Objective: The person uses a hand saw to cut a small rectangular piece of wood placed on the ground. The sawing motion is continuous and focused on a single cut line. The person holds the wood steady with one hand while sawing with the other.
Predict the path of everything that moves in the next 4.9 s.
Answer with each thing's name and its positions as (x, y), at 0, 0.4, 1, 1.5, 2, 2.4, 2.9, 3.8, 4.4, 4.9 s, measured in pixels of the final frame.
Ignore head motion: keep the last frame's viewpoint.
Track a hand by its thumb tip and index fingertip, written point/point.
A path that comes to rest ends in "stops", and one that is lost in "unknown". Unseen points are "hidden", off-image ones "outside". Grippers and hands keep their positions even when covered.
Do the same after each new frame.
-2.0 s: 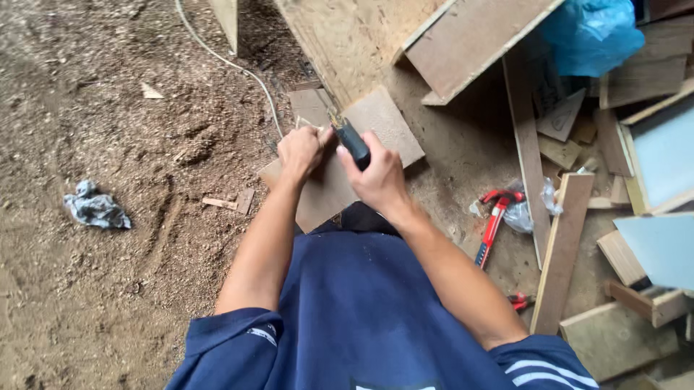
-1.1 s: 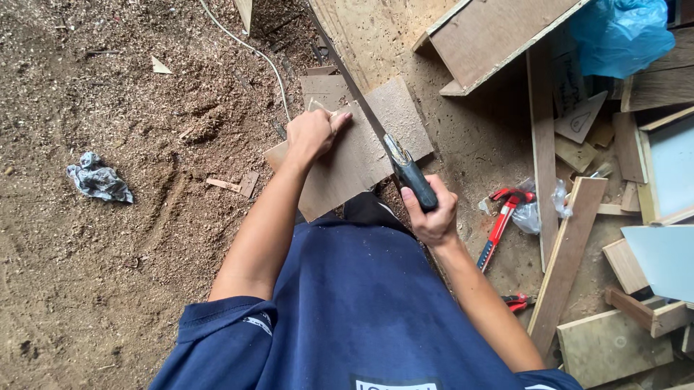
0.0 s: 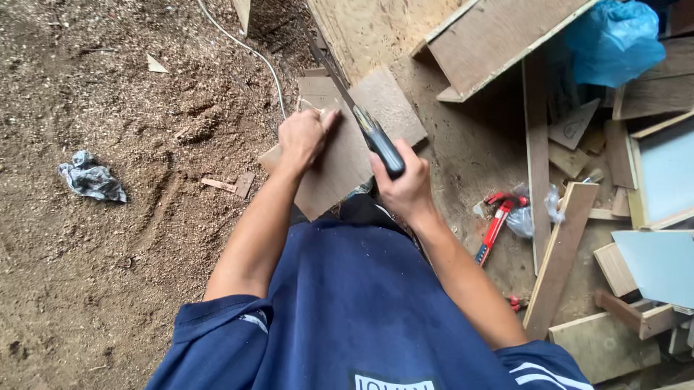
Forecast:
hand saw with black handle: (357, 114) (384, 163) (365, 128) (349, 99) (405, 188) (391, 153) (363, 109) (369, 131) (372, 146) (396, 172)
small rectangular plywood board: (343, 143) (338, 139) (332, 134) (345, 150) (336, 130) (319, 108) (341, 147) (341, 149) (342, 149) (337, 133)
left hand: (339, 112)/(319, 135) (337, 106)/(315, 129) (330, 99)/(316, 113) (341, 115)/(320, 131) (334, 98)/(317, 115) (294, 82)/(295, 87) (341, 111)/(317, 128) (347, 114)/(322, 131) (344, 119)/(316, 132) (343, 101)/(314, 114)
right hand: (379, 161)/(388, 159) (405, 221)/(416, 222) (378, 176)/(385, 174) (351, 134)/(364, 133) (423, 252)/(433, 250) (415, 225)/(432, 219) (377, 150)/(385, 139) (379, 185)/(389, 194) (386, 193)/(391, 191) (415, 235)/(428, 230)

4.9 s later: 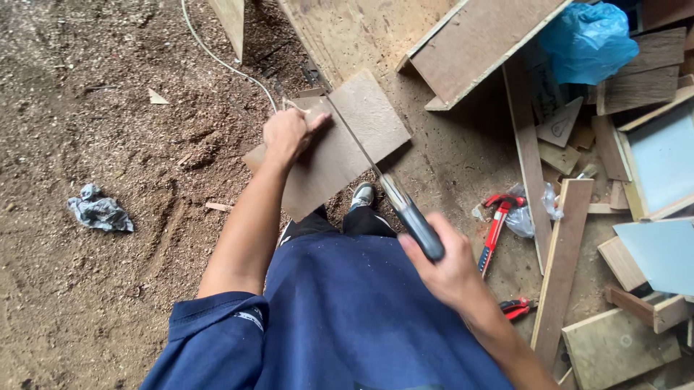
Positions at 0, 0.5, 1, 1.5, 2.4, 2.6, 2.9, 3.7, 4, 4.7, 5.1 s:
hand saw with black handle: (382, 177) (371, 164) (339, 114) (354, 135) (335, 104) (368, 156) (364, 152) (339, 119) (364, 154) (362, 148) (349, 127)
small rectangular plywood board: (327, 145) (321, 132) (328, 139) (334, 138) (327, 139) (317, 128) (320, 138) (322, 135) (321, 134) (317, 131) (325, 137)
left hand: (330, 114)/(305, 128) (323, 107)/(299, 120) (330, 115)/(305, 128) (332, 115)/(304, 126) (328, 111)/(302, 127) (320, 102)/(295, 114) (323, 114)/(294, 126) (319, 109)/(297, 119) (322, 108)/(296, 122) (319, 102)/(290, 117) (321, 110)/(298, 122)
right hand: (404, 236)/(417, 231) (392, 223)/(405, 223) (345, 153)/(359, 150) (358, 176)/(370, 176) (335, 139)/(349, 136) (377, 210)/(386, 200) (375, 200)/(382, 193) (344, 156)/(351, 148) (374, 206)/(383, 201) (373, 199)/(378, 190) (356, 167)/(360, 161)

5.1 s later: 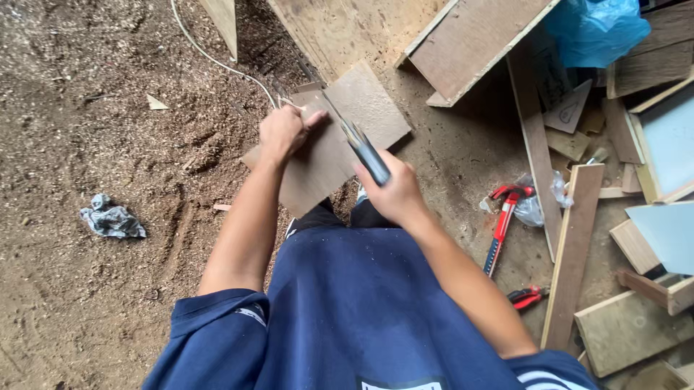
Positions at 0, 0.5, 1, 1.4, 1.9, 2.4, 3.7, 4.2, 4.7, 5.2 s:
hand saw with black handle: (346, 128) (394, 170) (400, 157) (411, 159) (406, 153) (402, 154) (351, 131) (362, 127) (351, 139) (355, 139)
small rectangular plywood board: (326, 138) (329, 133) (333, 125) (341, 130) (341, 128) (334, 133) (344, 152) (347, 150) (338, 162) (335, 163)
left hand: (320, 112)/(299, 125) (315, 106)/(302, 116) (323, 102)/(295, 118) (313, 133)/(294, 139) (316, 135)/(293, 150) (313, 135)/(282, 156) (324, 146)/(300, 147) (306, 129)/(277, 105) (332, 127)/(314, 130) (322, 118)/(318, 135)
right hand: (355, 168)/(359, 161) (416, 228)/(425, 228) (427, 207)/(438, 208) (445, 207)/(456, 203) (441, 202)/(456, 200) (440, 201)/(453, 196) (372, 166)/(381, 166) (385, 168)/(393, 169) (374, 175)/(381, 173) (375, 173)/(386, 176)

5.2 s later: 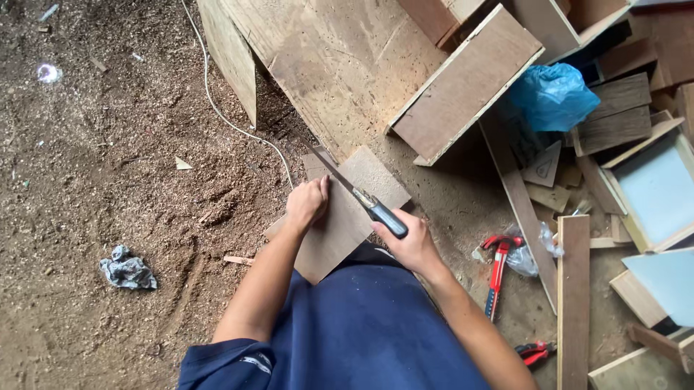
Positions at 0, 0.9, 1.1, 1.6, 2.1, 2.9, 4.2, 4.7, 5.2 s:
hand saw with black handle: (355, 193) (351, 199) (362, 211) (351, 198) (351, 200) (382, 231) (371, 215) (374, 220) (367, 217)
right hand: (374, 222)/(384, 225) (364, 233)/(381, 236) (380, 249)/(393, 249) (364, 226)/(373, 222) (362, 233)/(377, 233) (405, 286)/(413, 274) (393, 272)/(396, 240) (398, 291)/(401, 256) (384, 274)/(388, 243)

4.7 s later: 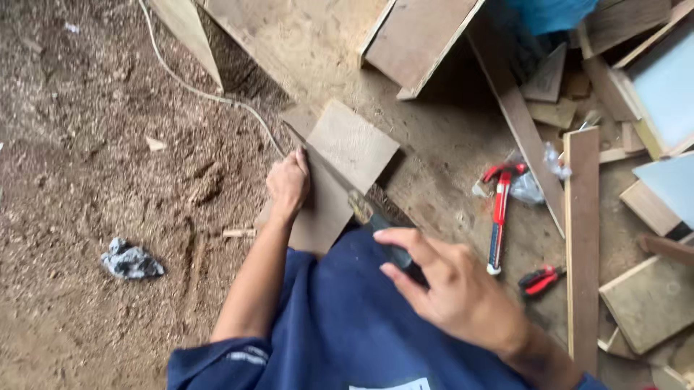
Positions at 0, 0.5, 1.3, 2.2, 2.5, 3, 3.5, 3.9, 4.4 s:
hand saw with black handle: (355, 198) (348, 196) (311, 159) (359, 199) (308, 149) (332, 166) (341, 182) (330, 174) (334, 179)
right hand: (389, 273)/(389, 236) (374, 256)/(374, 222) (317, 192)/(320, 168) (391, 260)/(393, 227) (315, 185)/(316, 163) (351, 201)/(355, 178) (368, 228)/(370, 201) (352, 215)/(352, 188) (352, 217)/(352, 192)

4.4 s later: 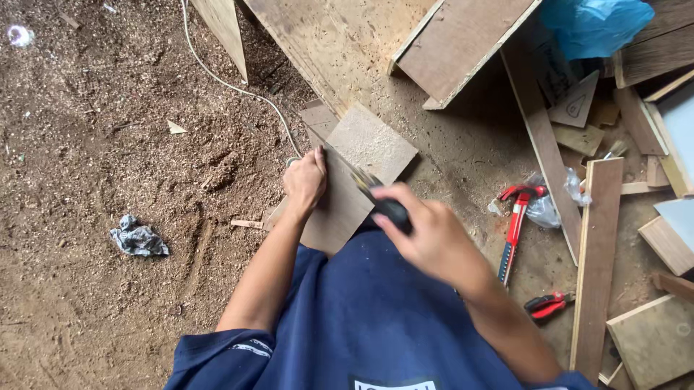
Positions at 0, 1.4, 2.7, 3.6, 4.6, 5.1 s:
hand saw with black handle: (358, 177) (360, 165) (369, 183) (379, 183) (380, 191) (363, 180)
left hand: (319, 148)/(317, 165) (338, 154)/(331, 167) (329, 154)/(324, 171) (330, 152)/(326, 169) (332, 151)/(325, 172) (337, 152)/(333, 164)
right hand: (372, 216)/(375, 191) (383, 204)/(388, 170) (397, 223)/(402, 197) (410, 226)/(414, 200) (412, 230)/(417, 202) (386, 224)/(391, 192)

